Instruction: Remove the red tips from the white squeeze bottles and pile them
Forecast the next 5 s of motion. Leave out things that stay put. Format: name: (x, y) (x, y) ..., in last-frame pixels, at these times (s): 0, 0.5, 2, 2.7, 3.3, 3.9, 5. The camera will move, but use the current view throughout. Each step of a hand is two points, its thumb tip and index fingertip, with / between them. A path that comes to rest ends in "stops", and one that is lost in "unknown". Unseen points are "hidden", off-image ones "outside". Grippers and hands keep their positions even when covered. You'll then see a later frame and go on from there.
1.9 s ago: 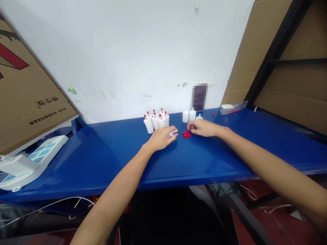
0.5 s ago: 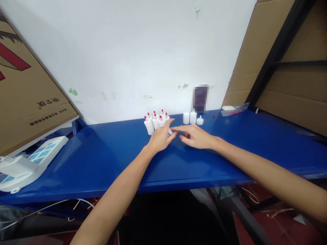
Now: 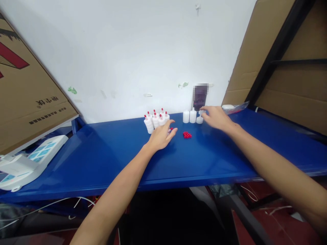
white nozzle cap: (201, 112) hidden (193, 134) (191, 131) (190, 129) (189, 128) (186, 124)
short stack of white nozzle caps: (200, 120) (199, 120) (186, 128) (187, 129) (189, 128) (187, 129) (184, 128)
white squeeze bottle of stacked caps: (169, 131) (170, 131) (171, 134) (180, 125) (179, 126) stops
left hand: (176, 129)/(175, 122) (176, 130)/(176, 125) (173, 135)/(178, 131) (187, 124)/(187, 121) (187, 125)/(185, 124) (187, 125)/(184, 126) (184, 127)/(184, 124)
right hand: (203, 113)/(198, 109) (202, 116)/(197, 114) (195, 130)/(187, 126) (191, 135)/(190, 130) (194, 121)/(202, 127) (191, 130)/(193, 131) (189, 124)/(189, 125)

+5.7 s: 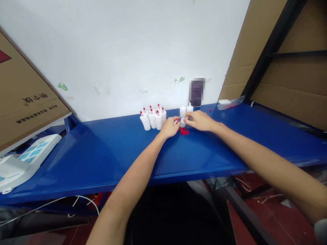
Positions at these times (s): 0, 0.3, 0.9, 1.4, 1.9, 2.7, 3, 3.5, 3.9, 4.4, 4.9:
white nozzle cap: (183, 121) (188, 120) (186, 119) (192, 119) (192, 119) (195, 117) (197, 114) stops
short stack of white nozzle caps: (182, 125) (187, 124) (186, 122) (192, 121) (192, 121) (195, 120) (197, 117) stops
small red tip: hidden (175, 118) (179, 116) (177, 118) (178, 122) (179, 121) (180, 119) (183, 120) stops
left hand: (180, 122)/(182, 119) (179, 118)/(180, 123) (183, 114)/(182, 123) (180, 118)/(175, 126) (180, 121)/(174, 129) (181, 123)/(180, 125) (180, 122)/(179, 124) (184, 122)/(182, 124) (182, 122)/(181, 124) (183, 121)/(182, 125) (183, 123)/(183, 127)
right hand: (184, 121)/(187, 122) (188, 120)/(191, 122) (185, 116)/(189, 118) (198, 105)/(198, 110) (194, 108)/(192, 104) (194, 118)/(199, 117) (197, 115)/(200, 115) (192, 109)/(195, 113) (186, 126)/(184, 129) (190, 133)/(187, 131) (189, 132)/(186, 131)

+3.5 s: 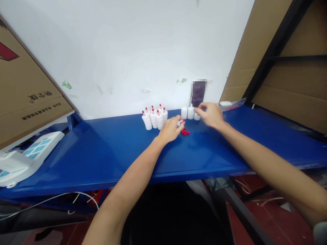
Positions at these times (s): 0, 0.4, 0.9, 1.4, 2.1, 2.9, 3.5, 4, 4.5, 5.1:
small red tip: (184, 120) (183, 121) (183, 121) (183, 122) (182, 119) (189, 118) (188, 127) hidden hidden hidden
left hand: (185, 123)/(183, 125) (183, 123)/(182, 124) (184, 122)/(183, 125) (185, 123)/(184, 127) (184, 122)/(184, 123) (183, 120)/(186, 117) stops
right hand: (194, 110)/(196, 114) (187, 127)/(185, 129) (191, 133)/(188, 132) (190, 132)/(187, 131) (186, 120)/(187, 124) (188, 119)/(194, 123) (188, 127)/(190, 129) (187, 128)/(187, 130) (185, 126)/(185, 128) (181, 121)/(185, 124)

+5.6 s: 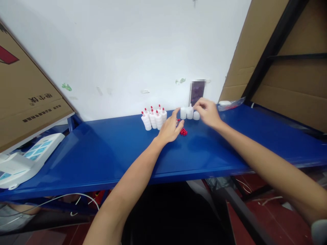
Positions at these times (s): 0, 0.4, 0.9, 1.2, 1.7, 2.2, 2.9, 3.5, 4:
white nozzle cap: (191, 109) (198, 107) (196, 108) (196, 109) stops
small red tip: (178, 121) (181, 118) (181, 117) (183, 120) (182, 117) (182, 118) (183, 117) (187, 120) (187, 128)
left hand: (182, 121)/(181, 110) (182, 120)/(182, 122) (182, 119)/(182, 122) (184, 122)/(182, 123) (183, 122)/(180, 121) (181, 124)/(181, 124) (181, 122)/(183, 121) (177, 120)/(181, 116) (178, 122)/(181, 121)
right hand: (194, 107)/(196, 111) (203, 105)/(203, 108) (200, 105)/(200, 108) (199, 105)/(200, 108) (191, 110)/(192, 115) (180, 119)/(185, 122) (181, 117)/(187, 123) (188, 123)/(191, 125) (189, 130)/(189, 130)

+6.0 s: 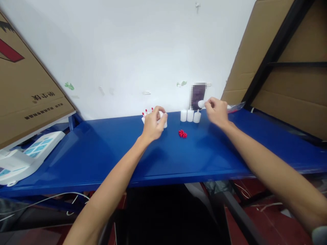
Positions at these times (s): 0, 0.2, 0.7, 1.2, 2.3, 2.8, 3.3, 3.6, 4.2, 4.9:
white squeeze bottle of stacked caps: (160, 114) (148, 114) (151, 120) hidden hidden hidden hidden hidden hidden hidden
white nozzle cap: (201, 103) (201, 107) (198, 112) (197, 111) stops
white squeeze bottle of stacked caps: (159, 123) (159, 123) (159, 123) (159, 123) (161, 124) (162, 126) (164, 126) (164, 126) (166, 126) (169, 130)
small red tip: (158, 113) (158, 113) (158, 113) (158, 113) (160, 114) (162, 115) (165, 117) (166, 117) (171, 122) (174, 127)
left hand: (167, 115)/(167, 115) (154, 114)/(153, 117) (155, 118)/(152, 127) (156, 117)/(156, 126) (163, 121)/(160, 118) (164, 122)/(161, 121) (167, 124)/(164, 122) (167, 125)/(166, 121) (170, 127)/(170, 124) (175, 131)/(176, 128)
right hand: (206, 103)/(205, 108) (205, 106)/(205, 110) (200, 109)/(200, 112) (200, 111)/(200, 111) (192, 120)/(189, 120) (188, 124)/(184, 120) (192, 122)/(195, 125) (199, 121)/(202, 123) (190, 121)/(197, 126) (175, 127)/(178, 129)

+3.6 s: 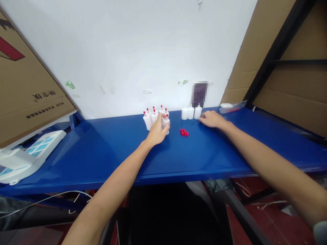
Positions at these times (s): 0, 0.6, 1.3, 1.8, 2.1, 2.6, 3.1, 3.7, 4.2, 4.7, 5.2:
white nozzle cap: hidden hidden hidden (171, 126) (171, 127) (170, 127) (170, 127) (170, 126) (171, 126) (170, 125) (178, 118)
small red tip: (167, 116) (173, 120) (175, 125) (183, 119) (188, 126) hidden hidden hidden hidden hidden hidden
left hand: (168, 124)/(167, 119) (171, 126)/(171, 123) (176, 130)/(177, 127) (173, 129)/(176, 123) (174, 129)/(175, 126) (173, 129)/(174, 126) (173, 129)/(173, 127) (175, 129)/(174, 124) (176, 129)/(174, 124) (175, 129)/(173, 123) (174, 128)/(172, 119)
right hand: (200, 119)/(203, 122) (191, 120)/(198, 124) (176, 126)/(180, 128) (183, 118)/(189, 124) (188, 127)/(192, 129) (190, 129)/(189, 130) (190, 131)/(188, 133) (189, 129)/(187, 130) (190, 129)/(187, 130) (183, 129)/(172, 125) (187, 121)/(178, 116)

